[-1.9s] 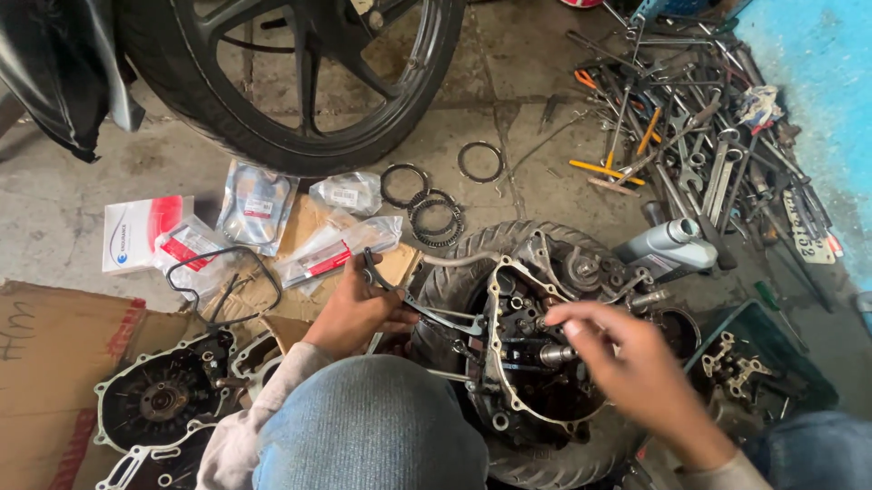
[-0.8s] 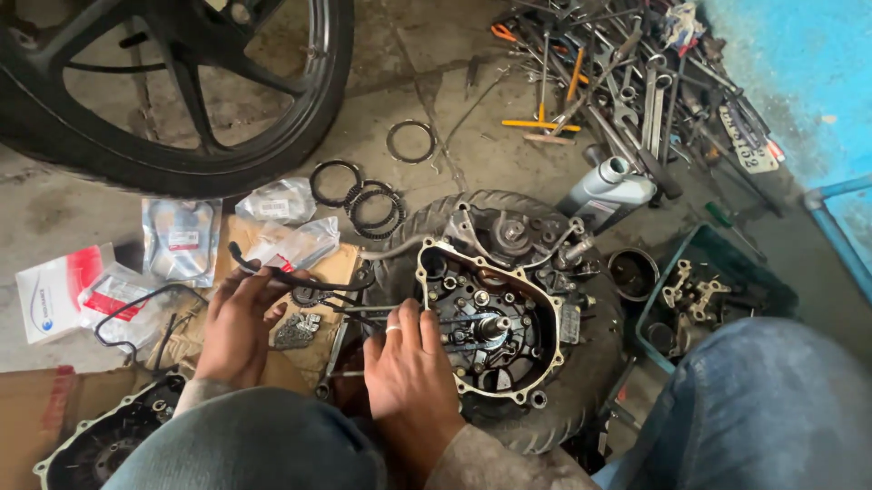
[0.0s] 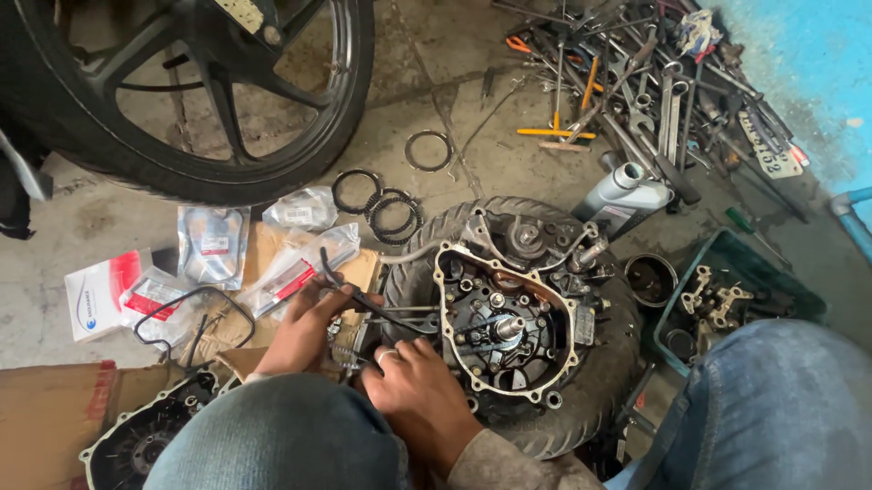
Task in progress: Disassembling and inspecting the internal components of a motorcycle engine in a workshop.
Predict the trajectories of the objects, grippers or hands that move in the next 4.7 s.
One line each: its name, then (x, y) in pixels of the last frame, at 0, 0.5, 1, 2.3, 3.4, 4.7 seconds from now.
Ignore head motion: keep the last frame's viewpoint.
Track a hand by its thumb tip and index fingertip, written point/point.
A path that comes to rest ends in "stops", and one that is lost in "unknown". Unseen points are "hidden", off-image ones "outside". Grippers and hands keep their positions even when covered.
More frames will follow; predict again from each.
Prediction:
curved black chain guide: (371, 305) (390, 298) (394, 313) (415, 309) (413, 322) (409, 316)
left hand: (343, 287)/(351, 282) (373, 296)/(375, 290) (377, 307)/(360, 268) (399, 305)/(389, 282) (386, 309)/(373, 299) (385, 310)/(370, 300)
right hand: (373, 390)/(381, 381) (373, 399)/(384, 385) (487, 314)/(478, 292) (519, 314)/(494, 293) (503, 294)/(506, 271) (504, 290)/(499, 242)

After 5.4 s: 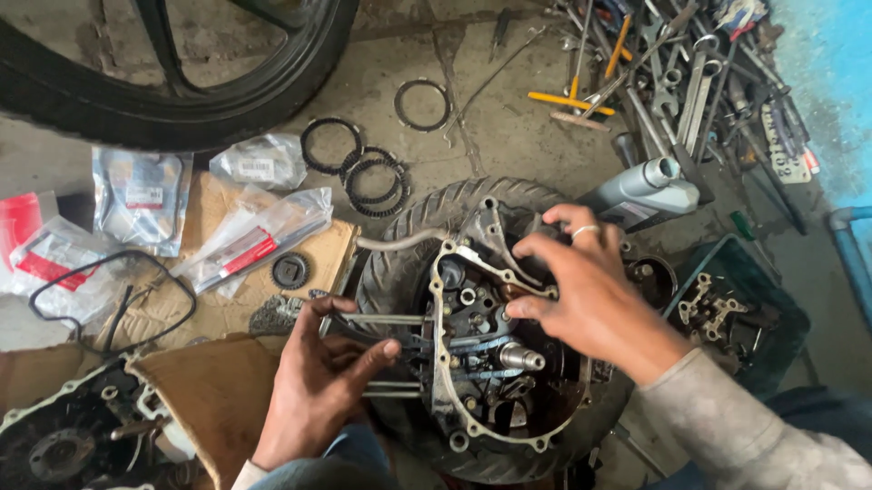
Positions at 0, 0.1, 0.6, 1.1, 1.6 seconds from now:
metal timing chain: (473, 376) (473, 376) (473, 376) (473, 376) (425, 379)
left hand: (389, 347)/(353, 310) (387, 348)/(352, 311) (387, 337)/(354, 305) (390, 331)/(359, 294) (324, 325)/(324, 311)
right hand: (511, 316)/(515, 255) (509, 320)/(515, 256) (515, 313)/(523, 239) (522, 329)/(514, 250) (535, 324)/(525, 246)

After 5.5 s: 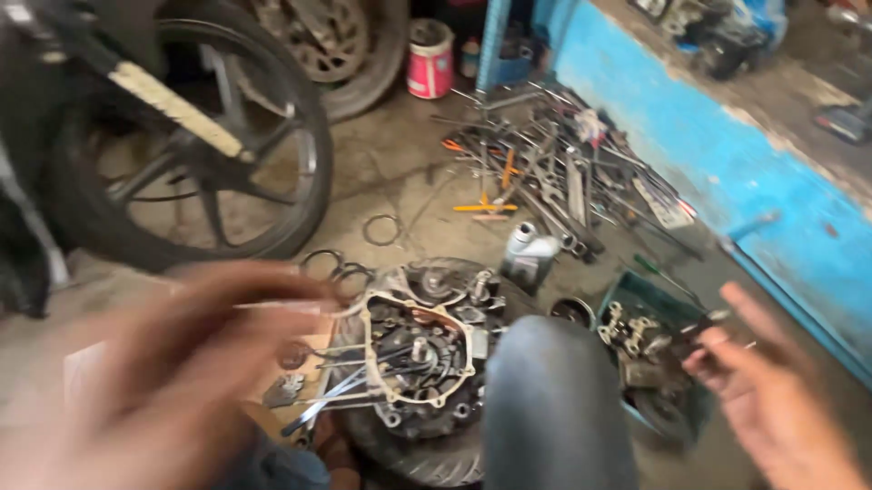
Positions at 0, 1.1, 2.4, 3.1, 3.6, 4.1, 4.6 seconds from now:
small metal retainer plate: hidden (428, 313) (431, 333) (423, 338) (417, 342) (418, 337) (418, 333)
small steel bolt: (714, 317) (456, 338) (451, 360) (451, 363) hidden hidden hidden
left hand: (354, 457)/(373, 418) (422, 284)/(425, 284) (429, 310)/(426, 304) (431, 323)/(426, 314) (420, 324)/(417, 313) (415, 327)/(426, 321) (410, 329)/(421, 313)
right hand: (718, 341)/(724, 294) (460, 332)/(465, 351) (458, 350)/(465, 356) (453, 367)/(457, 342) (428, 353)/(427, 331) (428, 347)/(416, 323) (430, 329)/(428, 313)

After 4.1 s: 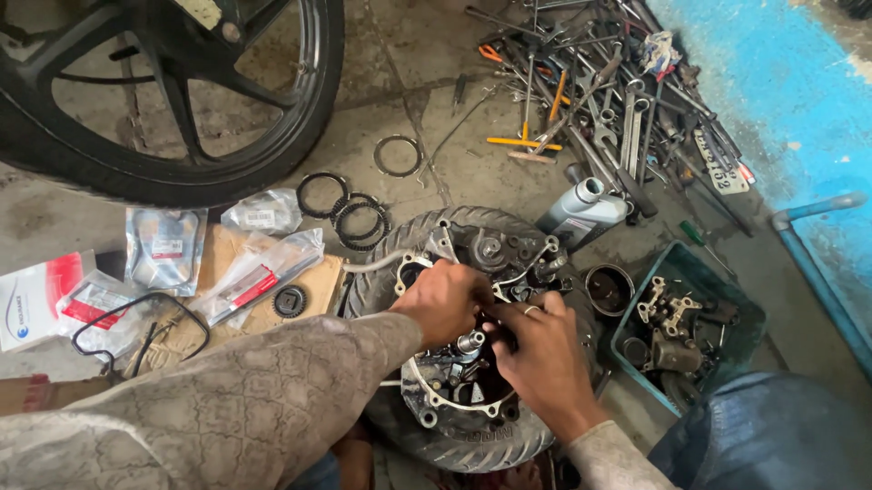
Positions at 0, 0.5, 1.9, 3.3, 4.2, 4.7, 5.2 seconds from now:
left hand: (475, 307)/(487, 301) (466, 308)/(482, 291) (452, 305)/(453, 292) (455, 306)/(456, 294) (462, 311)/(456, 290) stops
right hand: (497, 341)/(484, 310) (501, 319)/(502, 299) (500, 344)/(495, 328) (495, 323)/(492, 312) (514, 330)/(489, 319) (494, 327)/(504, 309) (489, 330)/(499, 313)

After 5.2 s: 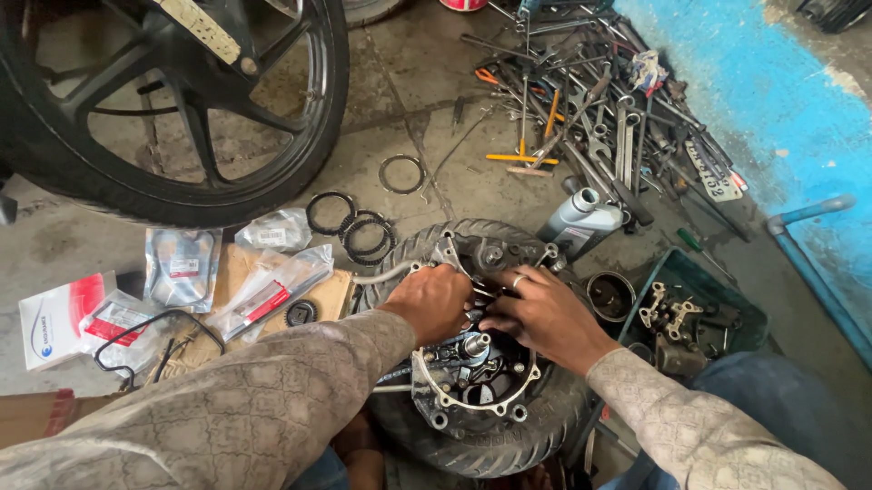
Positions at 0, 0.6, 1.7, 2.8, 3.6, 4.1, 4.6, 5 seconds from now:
long T-handle socket wrench: hidden hidden hidden hidden hidden hidden (728, 268) (619, 241)
left hand: (464, 312)/(461, 292) (468, 319)/(462, 295) (467, 320)/(463, 298) (452, 269)/(452, 252) (422, 397)/(412, 313) (398, 379)/(394, 301) (422, 381)/(418, 298) (395, 382)/(394, 297)
right hand: (486, 331)/(495, 315) (493, 332)/(492, 309) (497, 330)/(484, 308) (509, 326)/(515, 312) unknown

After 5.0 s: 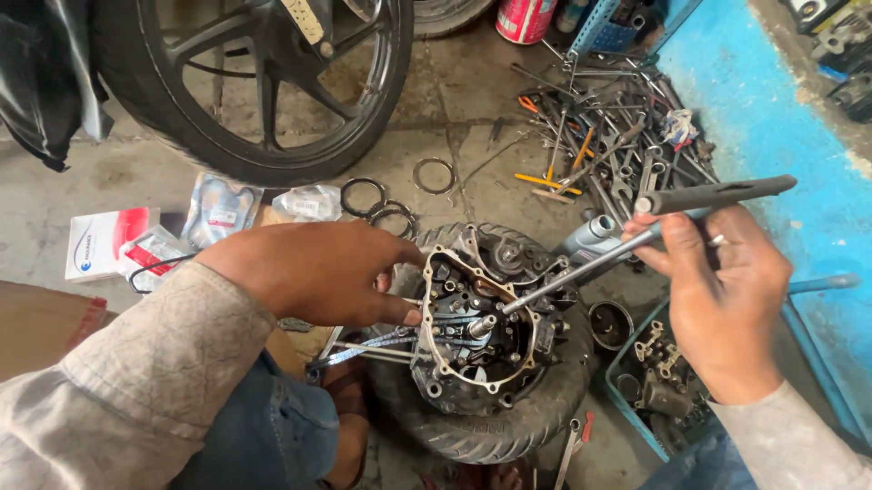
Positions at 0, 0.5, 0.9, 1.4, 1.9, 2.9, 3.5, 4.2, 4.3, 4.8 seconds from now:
long T-handle socket wrench: (627, 246) (616, 242) (614, 242) (596, 242) (587, 256) (594, 248) (592, 276) (561, 266) (553, 277) (579, 267)
right hand: (674, 218)/(665, 209) (656, 216)/(652, 205) (656, 217)/(651, 208) (617, 223)/(614, 208) (600, 245)/(603, 207) (610, 238)/(589, 208) (583, 236)/(574, 222) (575, 276)/(550, 240) (554, 287)/(535, 266) (587, 254)/(591, 233)

